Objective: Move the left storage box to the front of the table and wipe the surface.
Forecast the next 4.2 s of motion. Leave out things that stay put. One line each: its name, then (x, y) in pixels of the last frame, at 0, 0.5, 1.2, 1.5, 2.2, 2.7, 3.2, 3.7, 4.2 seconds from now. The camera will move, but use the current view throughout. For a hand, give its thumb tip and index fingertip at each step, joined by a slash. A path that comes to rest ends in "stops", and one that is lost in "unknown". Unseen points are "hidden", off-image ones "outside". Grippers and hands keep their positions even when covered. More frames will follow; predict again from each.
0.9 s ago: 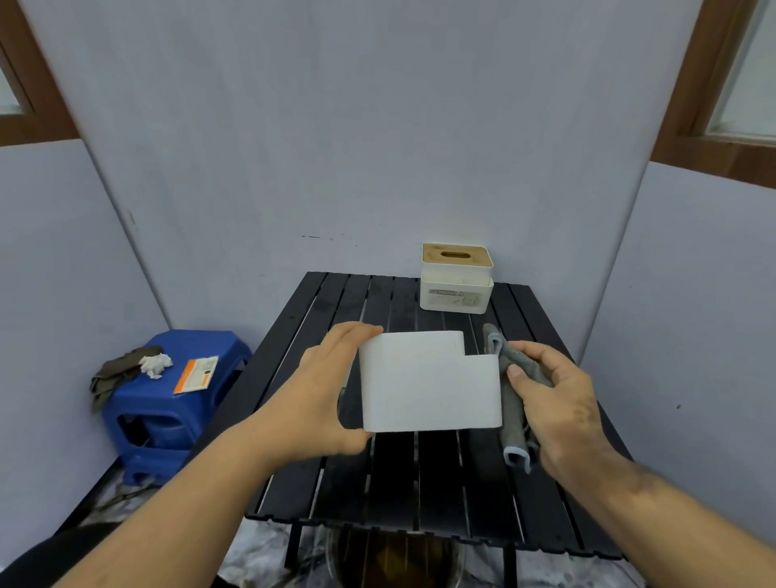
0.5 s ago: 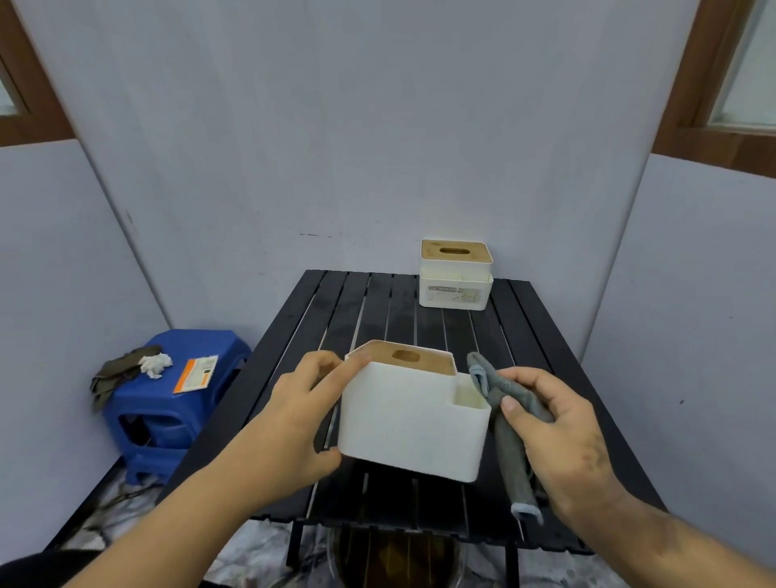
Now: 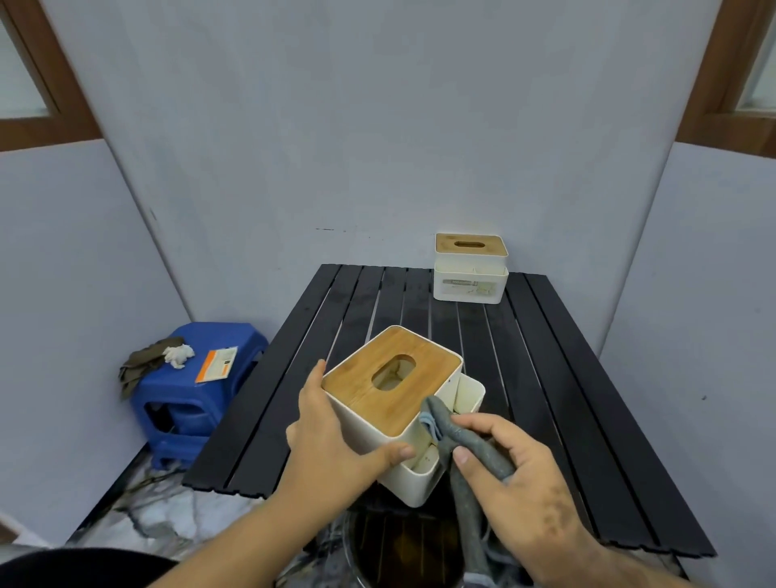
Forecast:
white storage box with wooden lid: (403, 410) (409, 405) (414, 399) (417, 400) (456, 409) (461, 413) (471, 408) (466, 405) (460, 410)
gray cleaning cloth: (466, 467) (486, 391) (443, 392) (437, 395) (450, 360) (410, 349) (497, 379) (582, 410) (513, 421)
left hand: (418, 456)/(325, 351) (409, 426)/(340, 343) (411, 414)/(359, 337) (411, 416)/(364, 336) (419, 426)/(393, 341) (429, 420)/(418, 347) (436, 421)/(414, 345) (427, 413)/(392, 332) (426, 449)/(411, 437)
right hand: (455, 454)/(450, 426) (481, 398)/(468, 377) (459, 421)/(444, 408) (457, 432)/(434, 425) (473, 357)/(440, 358) (413, 355)/(392, 331) (517, 380)/(479, 377) (586, 401)/(566, 387) (543, 443)/(507, 435)

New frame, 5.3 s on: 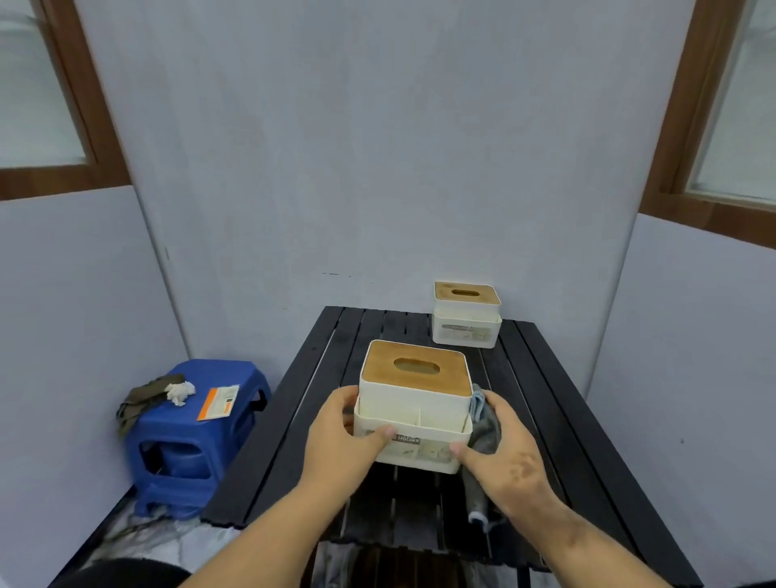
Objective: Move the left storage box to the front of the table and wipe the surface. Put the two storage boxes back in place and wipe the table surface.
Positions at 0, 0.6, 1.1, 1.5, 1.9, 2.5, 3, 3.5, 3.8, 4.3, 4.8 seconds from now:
white storage box with wooden lid: (413, 405) (364, 307) stops
gray cleaning cloth: (481, 443) (400, 331) (399, 325) (402, 330) (529, 372) (351, 468) (516, 392) (365, 373) (278, 364) (432, 345) (428, 466)
left hand: (393, 427)/(369, 390) (347, 321)/(335, 299) (351, 311)/(339, 295) (350, 312)/(332, 297) (314, 402)/(314, 387) (277, 437)/(276, 420) (281, 434)/(280, 419) (271, 438)/(278, 413) (272, 439)/(279, 413) (274, 440)/(281, 415) (273, 443)/(280, 421)
right hand: (453, 450)/(468, 399) (384, 333)/(393, 299) (384, 322)/(393, 296) (390, 328)/(404, 300) (528, 393)/(523, 367) (372, 501)/(351, 466) (536, 408)/(525, 389) (383, 390)/(366, 374) (298, 369)/(277, 365) (440, 357)/(436, 351) (460, 488)/(423, 470)

